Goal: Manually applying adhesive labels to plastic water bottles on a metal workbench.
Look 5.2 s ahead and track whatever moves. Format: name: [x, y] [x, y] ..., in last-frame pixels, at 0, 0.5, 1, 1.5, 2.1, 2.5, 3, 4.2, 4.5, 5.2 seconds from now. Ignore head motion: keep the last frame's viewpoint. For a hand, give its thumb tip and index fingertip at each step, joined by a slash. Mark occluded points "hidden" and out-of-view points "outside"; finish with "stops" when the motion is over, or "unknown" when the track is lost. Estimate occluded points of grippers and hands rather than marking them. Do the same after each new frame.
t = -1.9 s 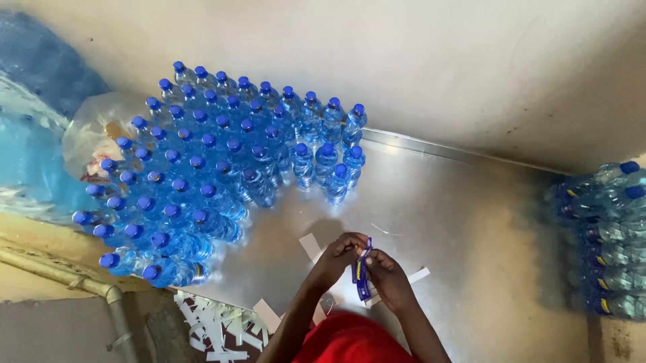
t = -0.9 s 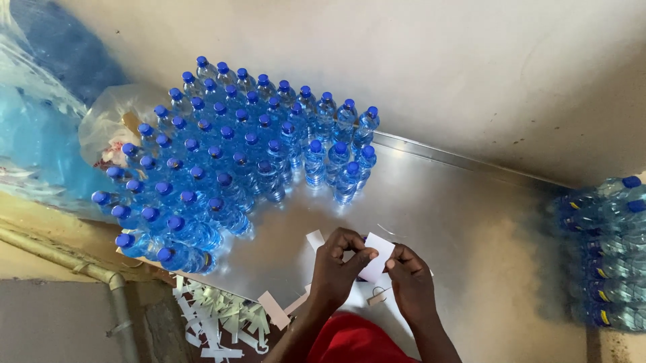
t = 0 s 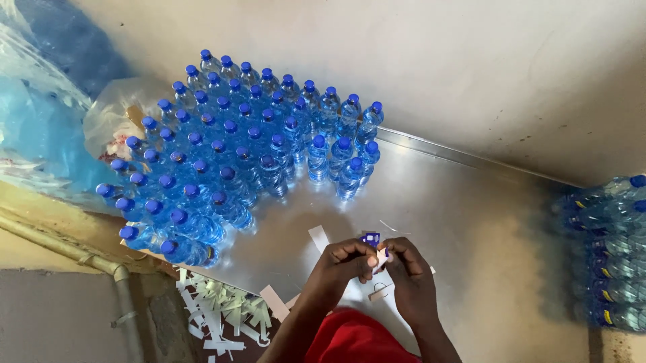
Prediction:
clear water bottle with blue cap: [350, 177] [350, 177] [350, 177] [350, 177] [350, 177] [350, 177] [350, 177] [334, 210] [337, 202] [338, 195]
purple and yellow adhesive label: [381, 259] [365, 260] [308, 270] [292, 265] [308, 267] [333, 238] [385, 164] [337, 189] [343, 179] [343, 181]
left hand: [376, 259]/[379, 263] [368, 267]/[370, 266] [222, 250]/[218, 251] [293, 259]/[289, 252] [316, 258]/[317, 254] [334, 250]/[328, 248] [344, 227]/[323, 199] [327, 243]/[323, 248] [329, 236]/[325, 242] [328, 236]/[325, 242]
right hand: [388, 254]/[379, 252] [366, 266]/[373, 241] [330, 259]/[327, 262] [308, 258]/[309, 241] [335, 260]/[335, 257] [338, 258]/[337, 257] [398, 230]/[398, 221] [339, 239]/[339, 247] [346, 228]/[344, 242] [344, 233]/[344, 243]

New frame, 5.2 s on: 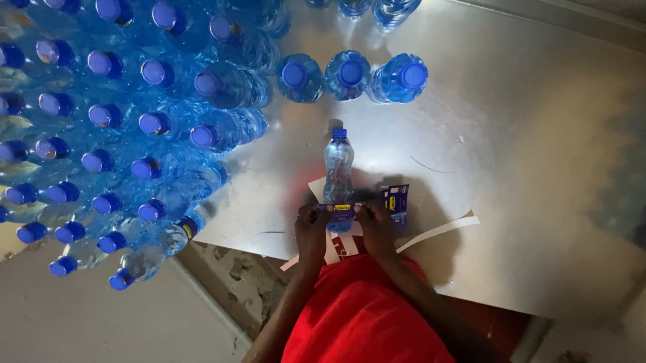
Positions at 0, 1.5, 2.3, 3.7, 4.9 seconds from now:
clear water bottle with blue cap: [339, 179] [361, 195] outside outside outside
purple and yellow adhesive label: [341, 211] [380, 284] outside outside outside
purple and yellow adhesive label: hidden hidden hidden [406, 217] [434, 309]
left hand: [331, 203]/[328, 209] [354, 209]/[345, 182] [391, 223]/[396, 206] [365, 203]/[373, 191] [436, 335]/[430, 307]
right hand: [354, 202]/[354, 213] [384, 195]/[362, 190] [645, 204]/outside [412, 213]/[408, 204] [433, 307]/[429, 316]

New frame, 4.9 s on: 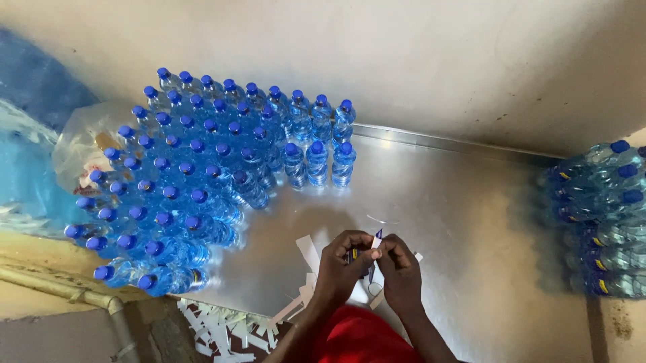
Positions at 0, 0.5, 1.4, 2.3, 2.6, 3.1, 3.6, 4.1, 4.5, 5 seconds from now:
clear water bottle with blue cap: [294, 164] [294, 164] [294, 164] [294, 164] [294, 164] [294, 164] [312, 218] [315, 208] [318, 203] [316, 200]
purple and yellow adhesive label: [376, 245] [369, 249] [330, 249] [282, 217] [315, 216] [368, 209] [320, 236] [317, 221] [319, 215] [318, 213]
purple and yellow adhesive label: [353, 256] [339, 275] stops
left hand: [377, 251]/[372, 242] [307, 267]/[288, 243] [329, 247]/[328, 246] [270, 229]/[274, 223] [330, 240]/[317, 224] [311, 166]/[282, 149] [324, 221]/[311, 230] [319, 227]/[312, 230] [317, 229]/[313, 234] [314, 225]/[312, 227]
right hand: [377, 250]/[377, 261] [383, 257]/[383, 262] [368, 248]/[361, 249] [335, 276]/[327, 266] [332, 239]/[333, 236] [375, 229]/[380, 222] [340, 243]/[338, 240] [334, 236]/[338, 240] [337, 230]/[343, 230] [336, 232]/[342, 230]

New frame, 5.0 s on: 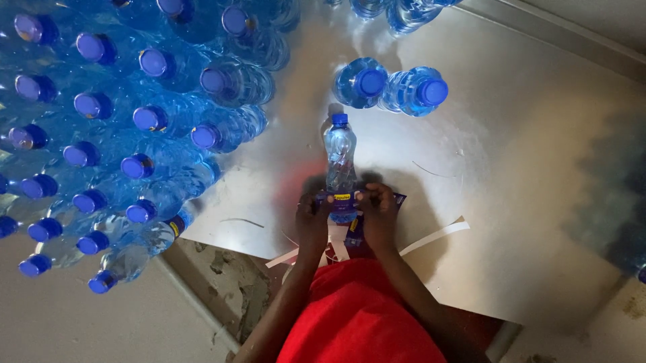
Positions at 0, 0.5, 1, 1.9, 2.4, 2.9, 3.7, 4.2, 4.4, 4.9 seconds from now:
clear water bottle with blue cap: [341, 167] [328, 175] [340, 188] [557, 303] outside outside stops
purple and yellow adhesive label: [342, 200] [330, 207] [344, 212] [517, 275] outside outside stops
purple and yellow adhesive label: hidden hidden hidden hidden hidden hidden [417, 260] [427, 313] [428, 328] [422, 347]
left hand: [332, 190]/[327, 183] [321, 186]/[323, 189] [323, 196]/[326, 194] [456, 273]/[478, 254] [364, 215]/[363, 198] [383, 214]/[377, 209] [420, 253]/[435, 248] [435, 321]/[415, 310] [424, 337]/[424, 342] outside
right hand: [360, 193]/[369, 187] [348, 177]/[343, 181] [371, 182]/[343, 191] [522, 271]/[531, 268] outside [464, 193]/[463, 185] [415, 244]/[410, 237] [446, 307]/[442, 310] [449, 318]/[444, 321] [430, 349]/[419, 320]

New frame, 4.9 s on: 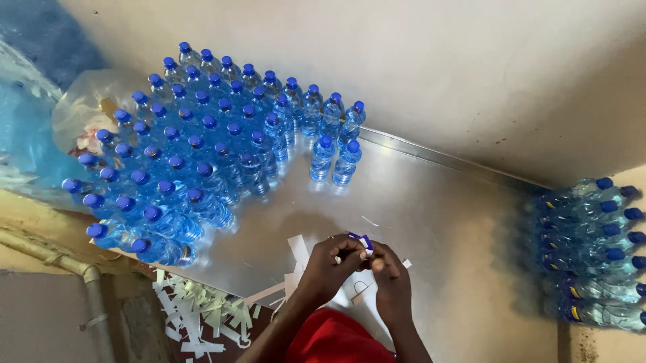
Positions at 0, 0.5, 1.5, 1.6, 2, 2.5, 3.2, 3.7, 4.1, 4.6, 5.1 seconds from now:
purple and yellow adhesive label: [363, 247] [304, 252] [255, 296] [242, 293] [259, 292] [256, 295] [261, 294] [247, 295] [210, 270] [258, 254] [280, 276]
left hand: [363, 253]/[364, 259] [212, 246]/[223, 241] [253, 296]/[250, 291] [239, 296]/[236, 291] [251, 295]/[245, 294] [252, 292]/[247, 290] [249, 287]/[246, 283] [242, 293]/[237, 290] [220, 279]/[218, 274] [255, 280]/[253, 266] [266, 268]/[269, 266]
right hand: [371, 257]/[363, 245] [319, 255]/[318, 264] [300, 264]/[293, 264] [312, 257]/[304, 256] [282, 277]/[277, 275] [277, 278]/[274, 278] [280, 278]/[278, 282] [300, 264]/[297, 266] [279, 313]/[265, 296] [262, 272]/[262, 275] [296, 264]/[296, 270]

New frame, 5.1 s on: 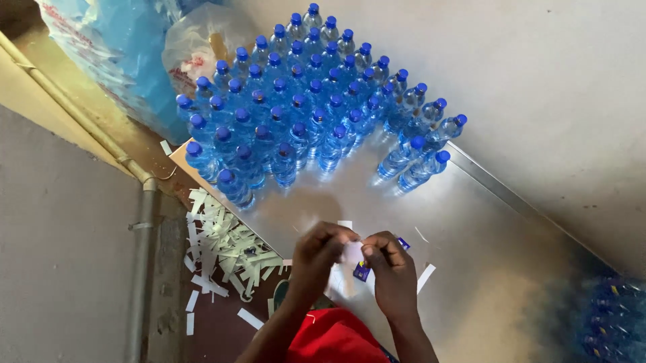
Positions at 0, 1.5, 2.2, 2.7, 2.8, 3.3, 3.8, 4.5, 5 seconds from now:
clear water bottle with blue cap: [285, 166] [341, 222] [344, 217] [345, 213] [344, 215] [337, 219] [344, 230] [517, 326] outside
purple and yellow adhesive label: [351, 252] [343, 242] [346, 240] [348, 237] [347, 239] [339, 240] [346, 249] [483, 317] hidden
left hand: [344, 240]/[348, 239] [338, 238]/[328, 236] [340, 230]/[338, 243] [343, 221]/[342, 233] [341, 223]/[340, 233] [330, 225]/[331, 230] [344, 234]/[334, 233] [369, 260]/[370, 244] [323, 286]/[327, 267]
right hand: [368, 247]/[364, 253] [355, 237]/[356, 242] [356, 239]/[363, 234] [356, 240]/[363, 236] [354, 238]/[360, 234] [348, 227]/[346, 233] [354, 249]/[347, 250] [520, 345]/[523, 347] outside

